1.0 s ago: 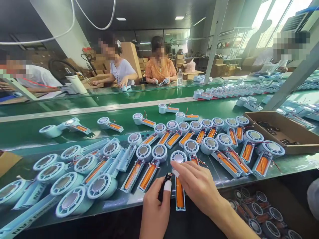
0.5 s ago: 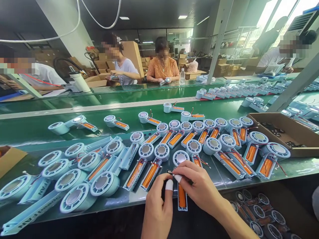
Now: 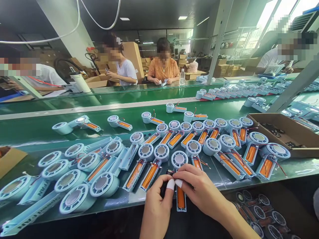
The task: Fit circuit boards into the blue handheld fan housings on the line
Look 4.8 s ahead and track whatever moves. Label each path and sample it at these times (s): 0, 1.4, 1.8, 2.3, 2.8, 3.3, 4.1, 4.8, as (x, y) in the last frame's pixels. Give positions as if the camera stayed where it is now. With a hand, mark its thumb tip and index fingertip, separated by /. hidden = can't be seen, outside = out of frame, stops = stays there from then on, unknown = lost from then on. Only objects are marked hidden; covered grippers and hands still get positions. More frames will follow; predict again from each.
black circuit board: (166, 184) (165, 186) (164, 182) (167, 187) (170, 185) (169, 187) (168, 192) (166, 189)
left hand: (173, 180)/(172, 179) (170, 183)/(176, 176) (166, 181)/(168, 169) (167, 187)/(175, 174) (169, 191)/(183, 181) (169, 187)/(172, 176) (168, 188)/(173, 181) (169, 188)/(174, 179)
right hand: (179, 180)/(171, 181) (179, 176)/(171, 175) (192, 171)/(184, 165) (185, 175)/(179, 178) (186, 176)/(185, 181) (182, 181)/(178, 183) (180, 178)/(176, 183) (177, 179)/(171, 181)

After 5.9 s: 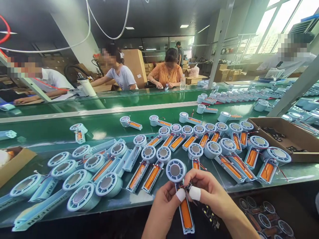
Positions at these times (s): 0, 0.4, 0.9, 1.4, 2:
light blue handheld fan housing: (180, 193) (173, 187) (173, 185) (178, 188) hidden
black circuit board: (204, 208) (200, 184) (192, 210) (186, 200) (190, 197)
left hand: (189, 190)/(189, 183) (173, 181)/(173, 176) (173, 181)/(172, 176) (172, 182)/(178, 176) unknown
right hand: (188, 191)/(185, 187) (191, 180)/(187, 171) (190, 218)/(193, 217) (181, 193)/(192, 222) (187, 201)/(183, 193)

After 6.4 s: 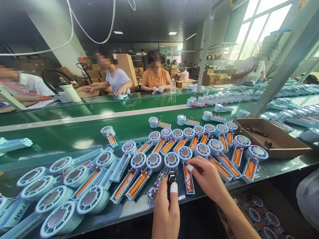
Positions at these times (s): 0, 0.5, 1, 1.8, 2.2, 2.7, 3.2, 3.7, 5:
light blue handheld fan housing: (187, 168) (194, 178) (194, 176) (195, 176) (195, 176) (197, 180) (193, 178) (195, 184) (195, 184)
black circuit board: (171, 183) (177, 186) (180, 183) (183, 183) (183, 184) (183, 186) (178, 186) (178, 187) (182, 190)
left hand: (172, 186)/(168, 177) (176, 182)/(177, 178) (182, 179)/(183, 177) (184, 181)/(190, 181) (184, 182)/(192, 186) (183, 185)/(189, 194) (181, 184)/(182, 180) (182, 186)/(184, 182) (179, 194)/(182, 181)
right hand: (190, 165)/(186, 166) (195, 172)/(191, 173) (194, 179)/(189, 178) (195, 176)/(191, 182) (193, 176)/(192, 181) (192, 180)/(190, 185) (208, 186)/(199, 174) (203, 192)/(193, 194) (192, 181)/(186, 185)

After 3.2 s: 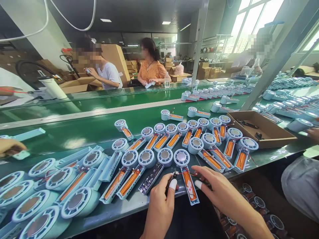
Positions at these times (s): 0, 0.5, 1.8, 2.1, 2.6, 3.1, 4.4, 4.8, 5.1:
light blue handheld fan housing: (186, 174) (188, 180) (187, 180) (187, 179) (188, 179) (188, 179) (186, 178) (188, 179) (189, 180)
left hand: (173, 181)/(175, 176) (174, 183)/(176, 179) (171, 191)/(175, 178) (172, 187)/(178, 177) (170, 186)/(172, 170) (170, 190)/(183, 174) (173, 192)/(177, 180) (172, 188)/(182, 180) (173, 185)/(182, 178)
right hand: (201, 180)/(192, 170) (195, 187)/(185, 190) (184, 178)/(178, 182) (185, 177)/(177, 176) (197, 171)/(191, 164) (188, 173)/(184, 173) (184, 179)/(179, 182) (185, 179)/(176, 180) (186, 177)/(175, 176)

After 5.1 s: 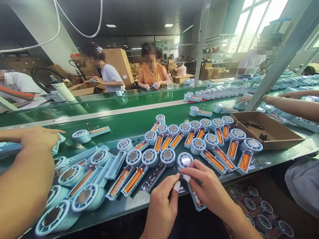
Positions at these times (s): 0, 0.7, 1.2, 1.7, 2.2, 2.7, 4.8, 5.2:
light blue handheld fan housing: (190, 179) (188, 180) (190, 191) (184, 185) (181, 183) (177, 183) (174, 184) (175, 184)
black circuit board: (177, 183) (201, 198) (216, 211) (210, 202) (210, 201) (199, 203) (182, 193) (183, 196)
left hand: (175, 183)/(183, 177) (184, 178)/(182, 173) (195, 183)/(197, 189) (182, 182)/(185, 173) (180, 180)/(180, 173) (178, 181)/(176, 172) (172, 183)/(173, 174) (175, 184)/(170, 175)
right hand: (187, 176)/(177, 175) (197, 179)/(190, 175) (210, 192)/(204, 188) (204, 177)/(198, 174) (197, 190)/(192, 177) (196, 205)/(191, 200) (188, 205)/(186, 180) (186, 203)/(180, 178)

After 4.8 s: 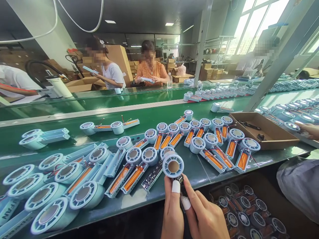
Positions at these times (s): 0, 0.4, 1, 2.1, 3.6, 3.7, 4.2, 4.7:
black circuit board: (153, 176) (153, 176) (153, 176) (153, 176) (164, 178) stops
light blue handheld fan housing: (174, 182) (175, 182) (178, 178) (181, 175) (185, 162) stops
black circuit board: (183, 191) (183, 193) (183, 186) (186, 187) (187, 171) stops
left hand: (173, 181)/(173, 173) (175, 182)/(170, 173) (176, 178)/(172, 168) (177, 174)/(176, 168) (164, 183)/(165, 175) (164, 183)/(165, 175) (164, 184)/(165, 171) (163, 183)/(165, 170)
right hand: (189, 203)/(187, 178) (187, 200)/(180, 176) (190, 194)/(185, 169) (188, 204)/(185, 174) (189, 188)/(184, 168) (189, 189)/(184, 168) (188, 187)/(184, 163) (189, 186)/(184, 164)

